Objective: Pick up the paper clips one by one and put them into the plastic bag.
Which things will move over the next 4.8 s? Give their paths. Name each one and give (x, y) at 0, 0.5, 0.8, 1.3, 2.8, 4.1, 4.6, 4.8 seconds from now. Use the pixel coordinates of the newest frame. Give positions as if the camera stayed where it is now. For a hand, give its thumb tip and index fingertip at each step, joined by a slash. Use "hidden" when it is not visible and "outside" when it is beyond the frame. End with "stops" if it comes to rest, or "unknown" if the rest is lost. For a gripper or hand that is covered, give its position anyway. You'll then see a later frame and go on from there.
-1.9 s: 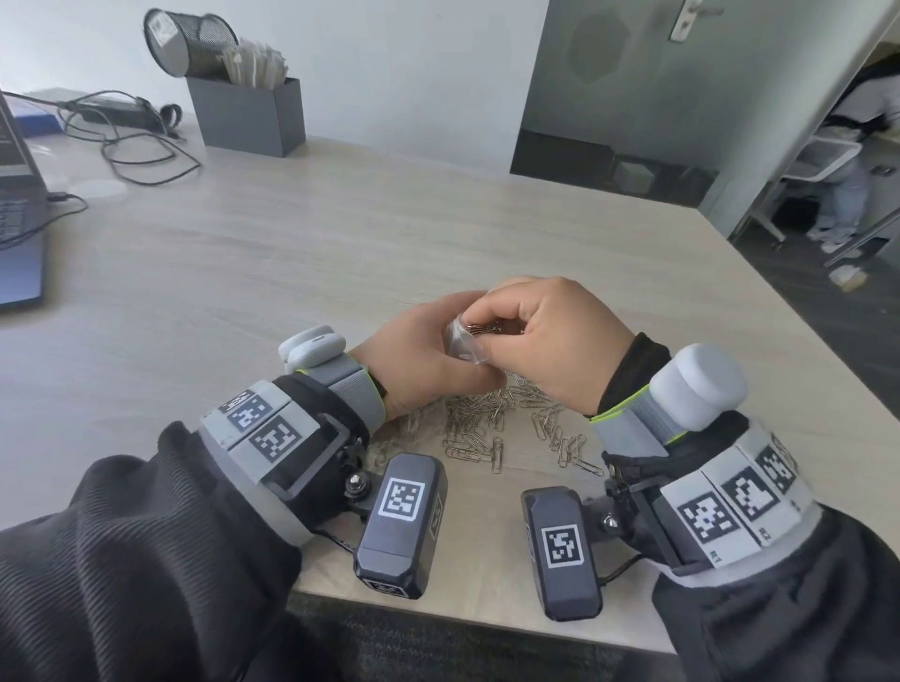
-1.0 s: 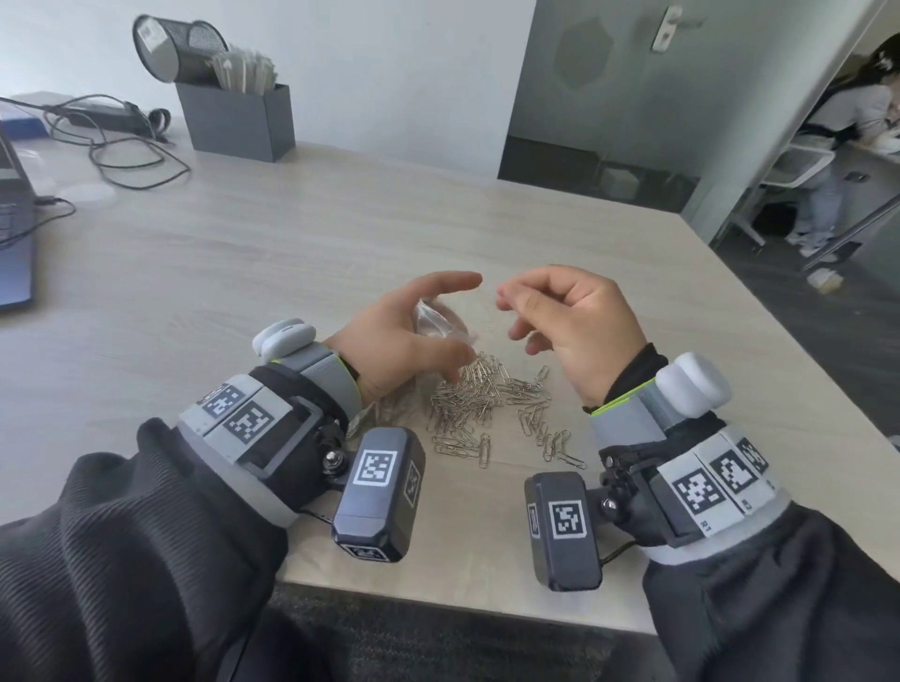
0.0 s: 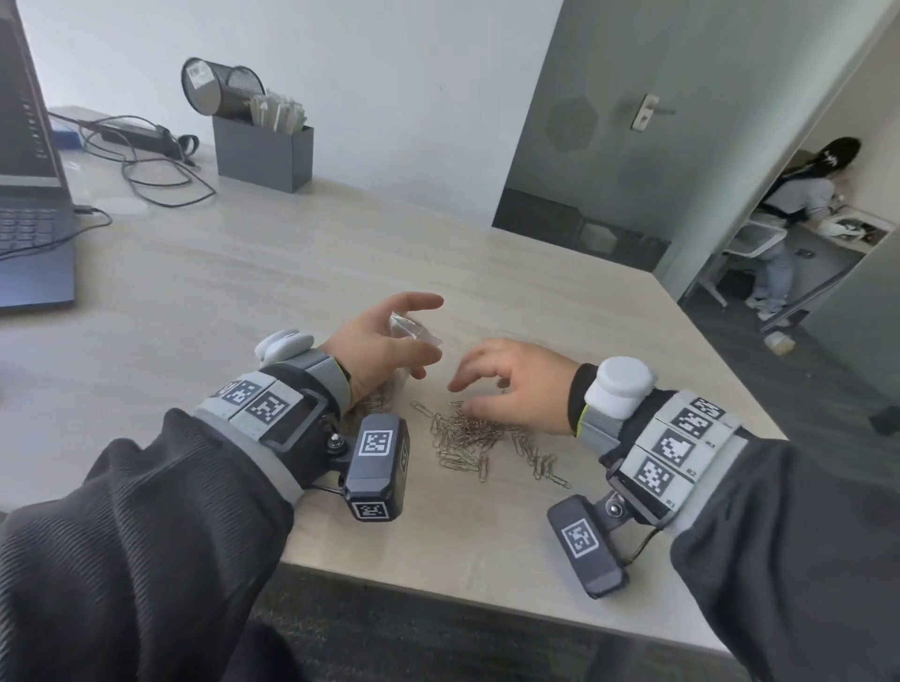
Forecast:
small clear plastic bag: (405, 337) (405, 338) (404, 339) (427, 350) (475, 373) (468, 370) (462, 360) (464, 355)
pile of metal paper clips: (475, 435) (497, 442) (490, 443) (524, 445) (540, 446) stops
left hand: (444, 352)/(447, 304) (433, 350)/(444, 307) (438, 352)/(446, 308) (459, 365)/(471, 321) (511, 401)/(505, 372) (509, 406)/(502, 365) (505, 385)/(500, 356) (497, 381)/(497, 357)
right hand: (461, 406)/(447, 389) (473, 449)/(462, 444) (454, 485)/(437, 461) (508, 470)/(499, 467) (545, 425)/(527, 420) (477, 370)/(455, 345) (542, 345)/(526, 345) (557, 422)/(560, 407)

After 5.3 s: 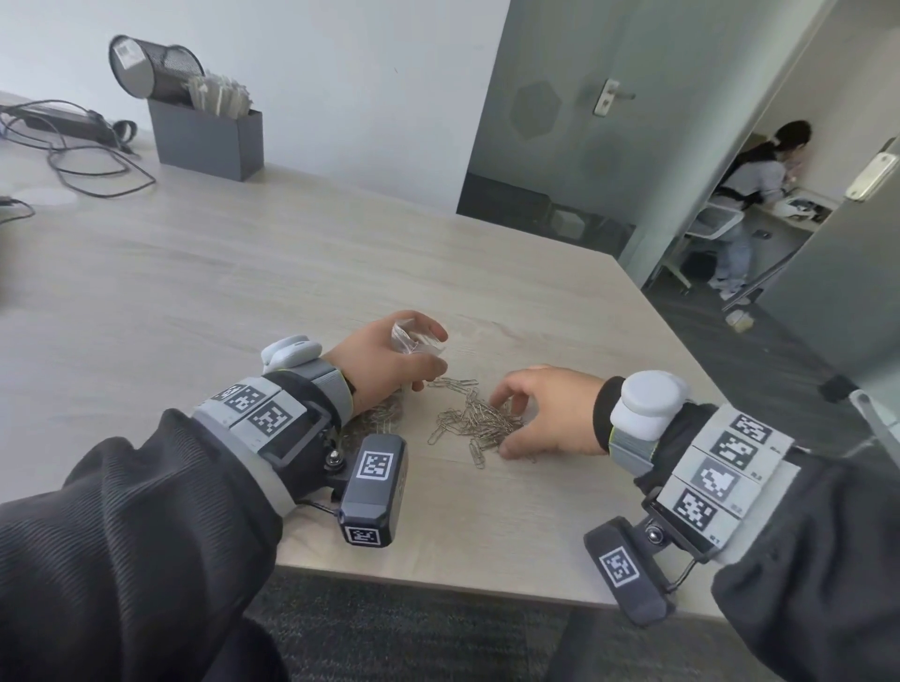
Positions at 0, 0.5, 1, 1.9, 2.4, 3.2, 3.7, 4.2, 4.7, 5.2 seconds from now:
small clear plastic bag: (413, 342) (415, 344) (416, 345) (418, 349) (415, 345) (420, 348) (410, 337) (401, 327) stops
left hand: (449, 367)/(449, 343) (447, 367)/(449, 345) (444, 366)/(447, 348) (455, 378)/(453, 343) (450, 369)/(445, 343) (452, 373)/(448, 348) (446, 356)/(445, 333) (425, 341)/(427, 325) (432, 345)/(435, 327) (425, 348)/(432, 331)
right hand: (497, 454)/(490, 403) (482, 445)/(478, 402) (481, 417)/(483, 408) (463, 334)/(467, 331) (421, 332)/(423, 328) (434, 339)/(425, 331) (470, 325)/(466, 335) (416, 433)/(431, 380) (451, 421)/(452, 389) (465, 406)/(461, 401)

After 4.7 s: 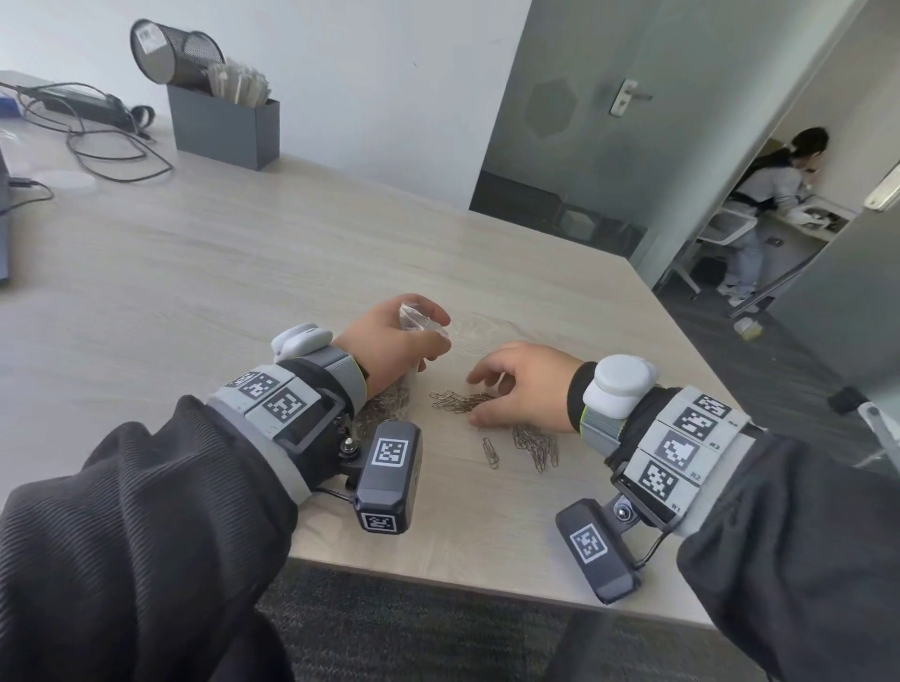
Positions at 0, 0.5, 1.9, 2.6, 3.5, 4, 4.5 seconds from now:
small clear plastic bag: (419, 325) (420, 327) (437, 350) (417, 325) (425, 332) (441, 350) (442, 349)
pile of metal paper clips: (495, 419) (501, 421) (512, 435) stops
left hand: (450, 342)/(452, 324) (441, 344)/(448, 328) (476, 384)/(477, 345) (448, 344)/(453, 315) (453, 354)/(460, 326) (476, 383)/(477, 340) (474, 385)/(485, 338)
right hand: (466, 419)/(466, 387) (479, 404)/(475, 399) (446, 344)/(433, 334) (457, 406)/(445, 378) (490, 416)/(486, 406) (459, 345)/(462, 344) (517, 408)/(516, 387)

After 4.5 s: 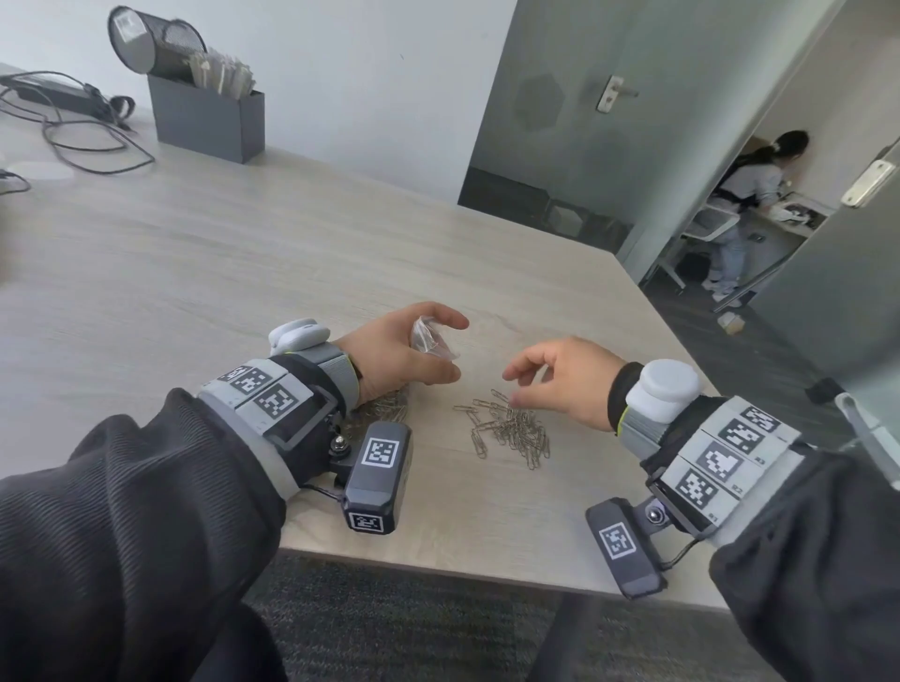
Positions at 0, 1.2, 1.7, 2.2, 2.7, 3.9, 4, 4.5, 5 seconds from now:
pile of metal paper clips: (512, 426) (512, 426) (512, 426) (484, 423) (502, 426) stops
left hand: (461, 376)/(472, 330) (460, 373)/(467, 336) (458, 373)/(465, 338) (458, 371)/(465, 339) (461, 374)/(468, 341) (460, 374)/(463, 340) (458, 375)/(461, 343) (455, 369)/(459, 345) (461, 370)/(471, 330)
right hand: (504, 398)/(503, 378) (507, 438)/(491, 374) (504, 432)/(468, 393) (499, 431)/(475, 414) (493, 414)/(489, 406) (443, 345)/(434, 342) (438, 341)/(426, 341) (421, 338)/(410, 332) (492, 357)/(492, 352)

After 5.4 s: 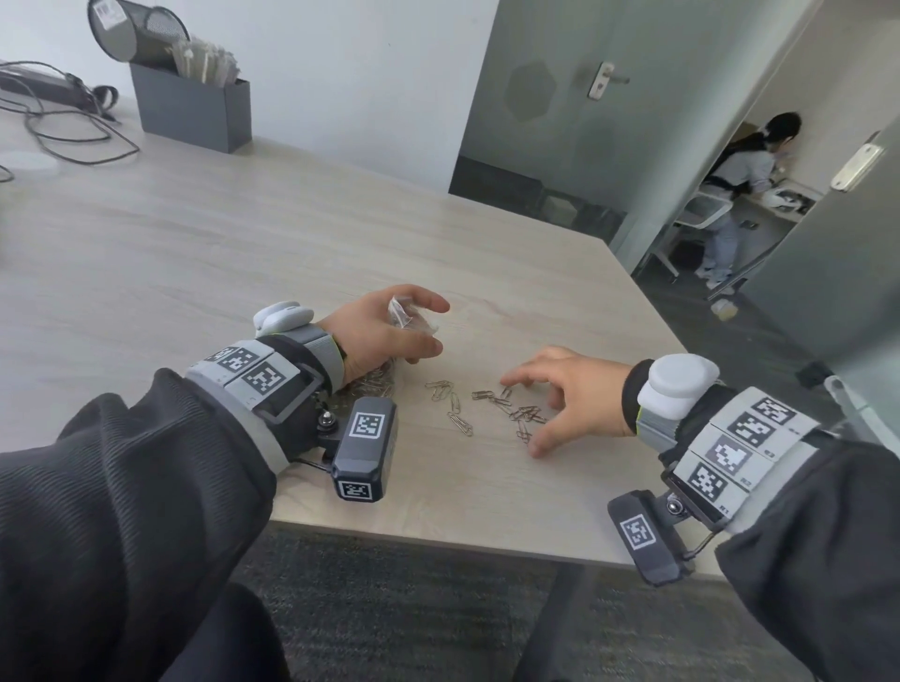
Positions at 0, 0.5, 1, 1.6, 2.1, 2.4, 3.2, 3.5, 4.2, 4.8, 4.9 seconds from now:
pile of metal paper clips: (491, 408) (483, 406) (470, 398) (445, 401) stops
right hand: (527, 451)/(498, 385) (515, 411)/(518, 406) (484, 382)/(485, 379) (505, 402)/(512, 399) (474, 399)/(500, 393) (474, 408)/(485, 401) (472, 398)/(455, 387) (472, 396)/(468, 392) (457, 327)/(457, 327) (473, 334)/(470, 331) (483, 366)/(487, 358)

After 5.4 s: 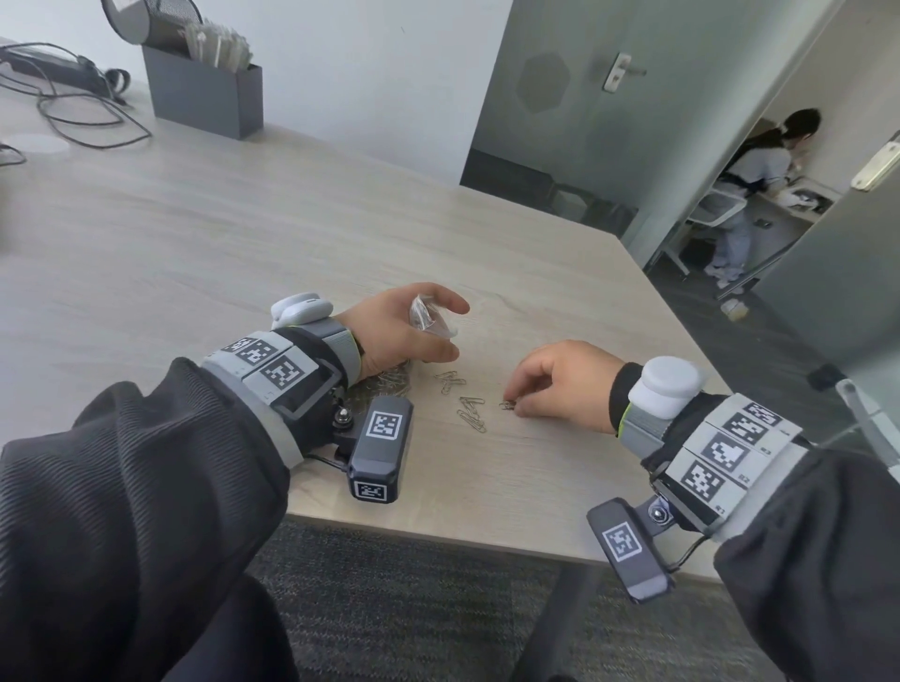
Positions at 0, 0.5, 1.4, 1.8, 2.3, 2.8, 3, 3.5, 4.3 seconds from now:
right hand: (513, 410)/(504, 402) (509, 408)/(505, 403) (475, 323)/(479, 327) (485, 405)/(493, 405) (448, 425)/(440, 367) (464, 410)/(458, 401) (466, 404)/(466, 401) (476, 397)/(478, 395) (476, 344)/(477, 344)

